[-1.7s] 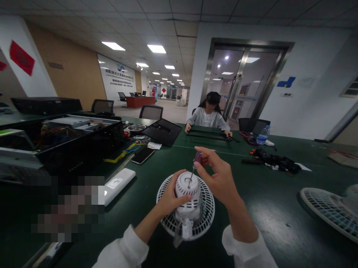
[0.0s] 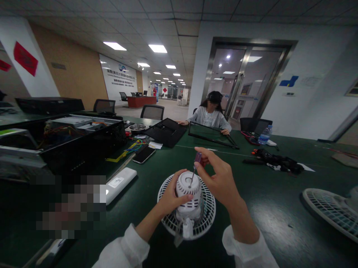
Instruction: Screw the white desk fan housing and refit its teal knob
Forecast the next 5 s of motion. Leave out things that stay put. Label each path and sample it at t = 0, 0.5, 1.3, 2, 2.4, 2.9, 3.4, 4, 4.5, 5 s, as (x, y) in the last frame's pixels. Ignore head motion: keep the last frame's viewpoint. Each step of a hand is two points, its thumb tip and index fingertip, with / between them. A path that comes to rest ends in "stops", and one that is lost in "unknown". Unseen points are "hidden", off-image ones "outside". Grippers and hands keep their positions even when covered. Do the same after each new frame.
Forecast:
purple-handled screwdriver: (196, 165) (194, 166) (193, 168) (194, 170) stops
right hand: (198, 163)/(192, 149) (196, 166)/(191, 152) (198, 163)/(193, 156) (198, 165)/(192, 160) (197, 165)/(190, 157) (195, 165)/(187, 153) (197, 166)/(186, 151) (192, 167)/(185, 154) (192, 166)/(186, 157) (192, 166)/(187, 159)

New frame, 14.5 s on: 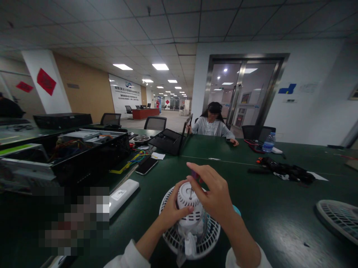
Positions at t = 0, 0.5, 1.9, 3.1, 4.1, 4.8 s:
right hand: (192, 176)/(186, 164) (191, 175)/(187, 166) (195, 175)/(188, 165) (189, 175)/(190, 171) (194, 174)/(188, 162) (191, 175)/(187, 164)

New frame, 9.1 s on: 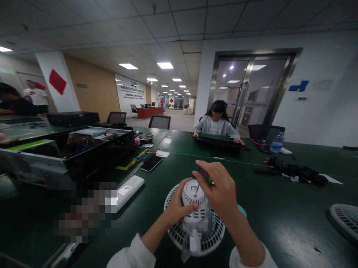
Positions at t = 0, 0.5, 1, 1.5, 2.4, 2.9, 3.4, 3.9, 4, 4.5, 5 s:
right hand: (197, 172)/(195, 163) (198, 171)/(194, 159) (198, 170)/(197, 161) (202, 170)/(201, 162) (200, 171)/(197, 160) (199, 171)/(197, 161) (200, 172)/(200, 164) (200, 172)/(197, 167) (204, 173)/(195, 163) stops

